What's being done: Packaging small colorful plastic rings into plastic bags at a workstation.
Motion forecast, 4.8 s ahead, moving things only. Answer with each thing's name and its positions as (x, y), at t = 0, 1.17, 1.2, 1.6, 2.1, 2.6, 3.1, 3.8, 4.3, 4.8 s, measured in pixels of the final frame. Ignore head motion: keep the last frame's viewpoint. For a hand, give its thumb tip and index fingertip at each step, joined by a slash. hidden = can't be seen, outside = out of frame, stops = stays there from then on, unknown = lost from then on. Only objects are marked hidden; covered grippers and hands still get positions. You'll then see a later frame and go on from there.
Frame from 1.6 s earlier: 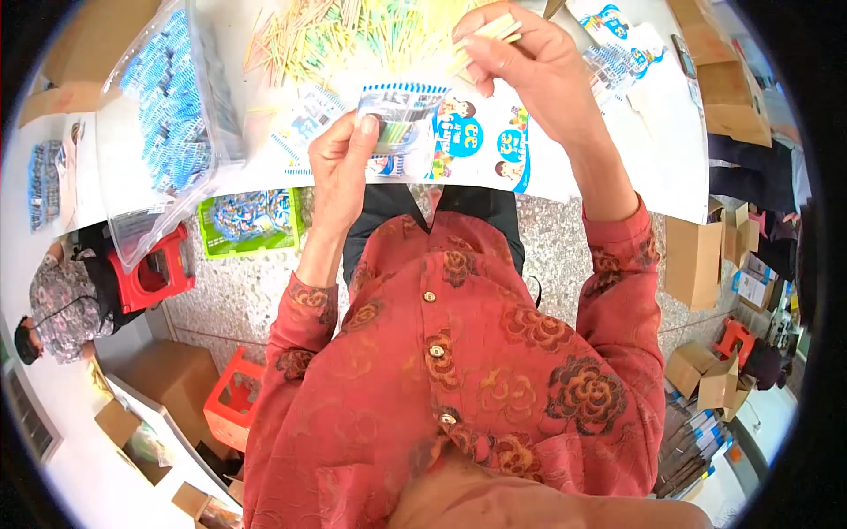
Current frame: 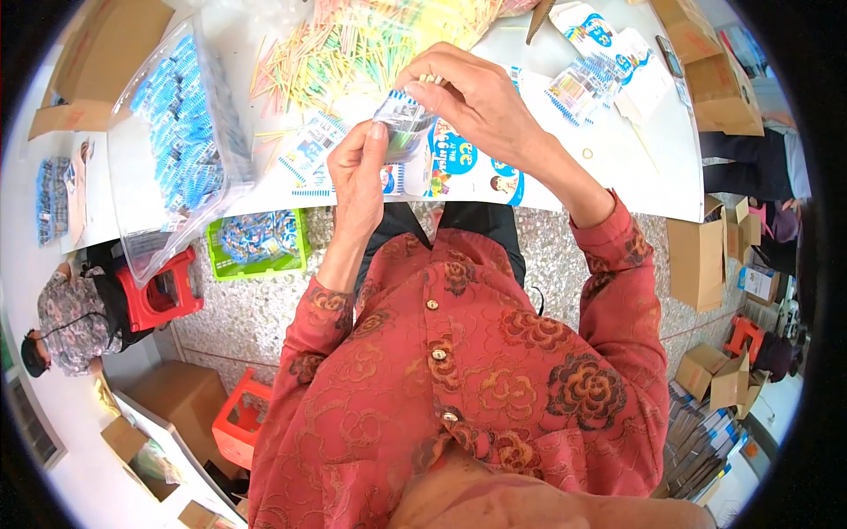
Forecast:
small clear bag with blue striped edges: (402, 124) (418, 114) (420, 114) (397, 109) (399, 104) (399, 99) (379, 116) (395, 146) (400, 148) (414, 153)
bunch of colorful plastic sticks: (426, 87) (414, 131) (416, 131) (397, 123) (412, 116) (407, 111) (384, 130) (396, 152) (399, 157) (413, 159)
single yellow plastic stick: hidden hidden hidden hidden hidden hidden hidden hidden (423, 93) (468, 101)
left hand: (375, 126)/(396, 124) (383, 111)/(406, 113) (385, 112)/(408, 115) (366, 108)/(389, 107) (396, 125)/(395, 115) (406, 127)/(402, 116) (389, 142)/(381, 128) (395, 161)/(389, 150) (401, 166)/(394, 158) (413, 165)/(406, 158)
right hand: (416, 89)/(407, 78) (430, 56)/(394, 51) (428, 58)/(393, 52) (420, 99)/(408, 86) (428, 98)/(429, 95) (423, 118)/(437, 117) (456, 85)/(452, 77) (453, 104)/(448, 101) (453, 95)/(443, 80) (467, 112)/(459, 98)

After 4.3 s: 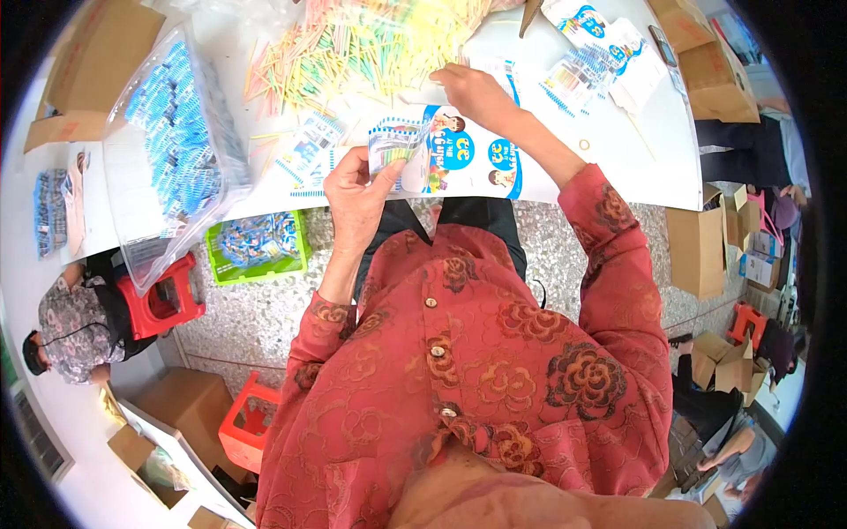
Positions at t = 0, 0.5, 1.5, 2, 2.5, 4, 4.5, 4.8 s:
small clear bag with blue striped edges: (396, 145) (409, 150) (404, 147) (409, 147) (411, 145) (388, 139) (524, 89) (562, 85)
bunch of colorful plastic sticks: (394, 155) (409, 156) (407, 154) (411, 155) (412, 153) (392, 155) (522, 99) (560, 93)
single yellow plastic stick: (416, 90) (462, 96) (444, 126) (428, 110) hidden hidden hidden hidden
left hand: (397, 164)/(389, 156) (409, 162)/(402, 156) (407, 161)/(400, 157) (411, 164)/(404, 158) (413, 165)/(406, 156) (359, 149)/(379, 151) (394, 159)/(396, 143) (422, 155)/(423, 137)
right hand: (446, 91)/(436, 76) (461, 107)/(452, 93) (448, 127)/(439, 120) (426, 121)/(409, 109) (418, 109)/(397, 90) (416, 140)/(405, 94) (530, 79)/(530, 69) (567, 77)/(575, 70)

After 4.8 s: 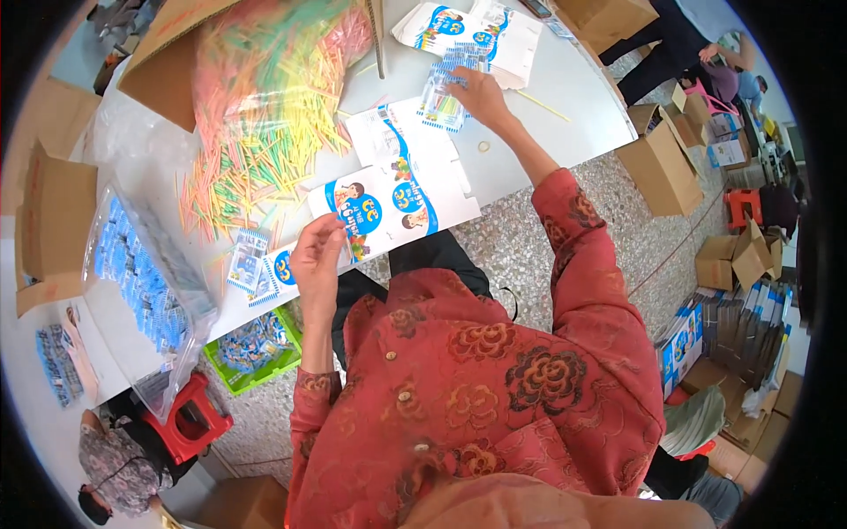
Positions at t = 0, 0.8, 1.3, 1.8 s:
left hand: (336, 231)/(332, 214) (439, 125)/(422, 95) (434, 119)/(411, 89) (437, 121)/(414, 91)
right hand: (446, 88)/(452, 76) (477, 78)/(490, 69) (468, 62)/(471, 62) (462, 64)/(460, 67)

